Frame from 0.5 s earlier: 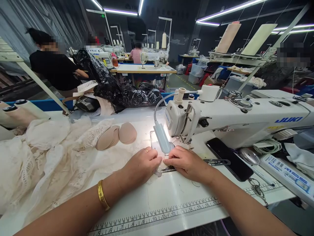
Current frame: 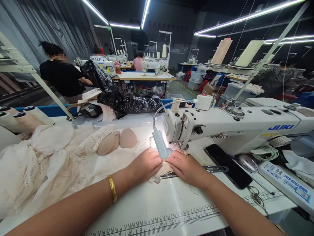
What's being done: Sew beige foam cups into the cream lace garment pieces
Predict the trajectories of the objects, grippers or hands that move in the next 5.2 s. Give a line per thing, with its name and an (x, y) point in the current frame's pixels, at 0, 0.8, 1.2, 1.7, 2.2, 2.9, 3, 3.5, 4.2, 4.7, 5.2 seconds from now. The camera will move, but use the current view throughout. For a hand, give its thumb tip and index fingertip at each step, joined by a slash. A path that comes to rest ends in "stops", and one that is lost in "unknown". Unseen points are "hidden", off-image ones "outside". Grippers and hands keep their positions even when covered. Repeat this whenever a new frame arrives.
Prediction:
cream lace piece with foam cup: (163, 168) (161, 166) (157, 171) (139, 190) (154, 201) (156, 199) (157, 200) (158, 213) (160, 209) (177, 222) (168, 197)
left hand: (161, 162)/(161, 166) (161, 154)/(159, 159) (152, 175)/(157, 168) (129, 219)/(145, 223) (137, 178)/(142, 178) (138, 185)/(139, 175) (141, 182)/(144, 173) (154, 197)/(159, 185) (153, 192)/(158, 182) outside (146, 181)/(161, 190)
right hand: (172, 163)/(166, 165) (173, 161)/(168, 164) (159, 168)/(165, 165) (158, 189)/(157, 177) (165, 219)/(165, 196) (170, 216)/(170, 196) (172, 219)/(171, 198) (180, 218)/(174, 193) (174, 205)/(176, 181) (177, 185)/(166, 182) (178, 159)/(170, 163)

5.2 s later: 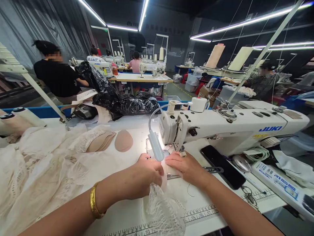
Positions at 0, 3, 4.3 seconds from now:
cream lace piece with foam cup: (164, 200) (167, 168) (164, 170)
right hand: (175, 161)/(166, 165) (177, 157)/(172, 159) (177, 165)/(164, 163)

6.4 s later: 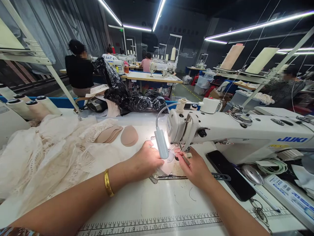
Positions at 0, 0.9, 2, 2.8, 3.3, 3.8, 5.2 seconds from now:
cream lace piece with foam cup: (169, 165) (168, 165) (157, 146) (154, 139) stops
cream lace garment piece: (107, 157) (107, 157) (107, 157) (133, 199) (132, 195) (130, 183) (135, 208)
beige foam cup: (129, 136) (129, 136) (129, 136) (129, 136) (129, 136) (131, 137) (140, 205)
left hand: (154, 160)/(156, 166) (156, 166)/(159, 171) (156, 174)/(157, 173) outside (120, 211)/(124, 206) (130, 144)/(129, 141) (138, 210)/(132, 201)
right hand: (180, 155)/(175, 157) (178, 164)/(173, 168) (174, 164)/(168, 164) (156, 186)/(142, 184) (139, 190)/(138, 197) (151, 168)/(155, 173) (148, 195)/(144, 200)

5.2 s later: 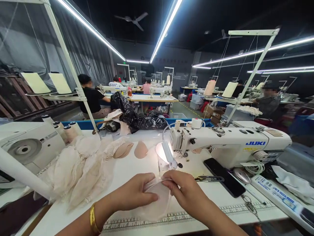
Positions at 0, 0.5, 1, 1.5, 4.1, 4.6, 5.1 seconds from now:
cream lace garment piece: (155, 197) (149, 163) (155, 163) (156, 164) (150, 171) (144, 192) (157, 197)
beige foam cup: (157, 199) (156, 177) (167, 173) (169, 172) (161, 183) (149, 206) (158, 198)
left hand: (158, 194)/(153, 190) (149, 184)/(149, 181) (162, 170)/(161, 177) (162, 168)/(162, 175) (152, 193)/(158, 182) (148, 207)/(155, 203) (145, 177)/(153, 180)
right hand: (164, 180)/(162, 185) (161, 175)/(162, 180) (178, 171)/(171, 175) (179, 171)/(171, 173) unknown

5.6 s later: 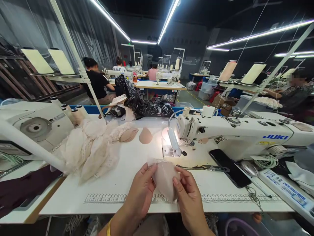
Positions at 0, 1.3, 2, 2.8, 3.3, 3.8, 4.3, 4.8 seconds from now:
cream lace garment piece: (165, 178) (171, 181) (180, 179) (181, 175) (180, 171) (179, 166) (178, 161) (178, 161)
beige foam cup: (166, 180) (173, 183) (176, 165) (177, 163) (177, 160) (176, 157) stops
left hand: (158, 162)/(160, 161) (173, 165)/(174, 166) (165, 169)/(165, 169) (166, 165)/(166, 169) (169, 162)/(169, 166) (166, 161)/(170, 162) (163, 156)/(168, 158) (164, 156)/(167, 158)
right hand: (176, 180)/(175, 169) (181, 182)/(181, 170) (184, 157)/(177, 160) (185, 156)/(176, 158) (185, 157)/(177, 158) (187, 158)/(179, 164) (189, 153)/(183, 152) (190, 151)/(185, 150)

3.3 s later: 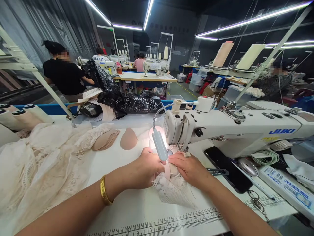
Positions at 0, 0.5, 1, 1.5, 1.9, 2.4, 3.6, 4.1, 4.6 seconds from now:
cream lace garment piece: (172, 186) (170, 179) (168, 172) (169, 172) (167, 171) (168, 168) (168, 167) (166, 165) (163, 162)
beige foam cup: (167, 170) (166, 167) (166, 162) (166, 163) (166, 163) (167, 164) (164, 170) (164, 164) (161, 162)
left hand: (156, 177)/(156, 184) (152, 175)/(158, 178) (149, 167)/(156, 170) (151, 166)/(155, 169) (148, 168)/(156, 169) (160, 181)/(166, 173) (156, 168)/(158, 174) (157, 160)/(158, 168) (154, 161)/(155, 167)
right hand: (178, 163)/(167, 166) (179, 165)/(171, 174) (182, 159)/(174, 158) (183, 157)/(176, 156) (177, 164)/(172, 161) (165, 187)/(161, 169) (175, 160)/(170, 163) (174, 159)/(167, 157) (173, 160)/(166, 155)

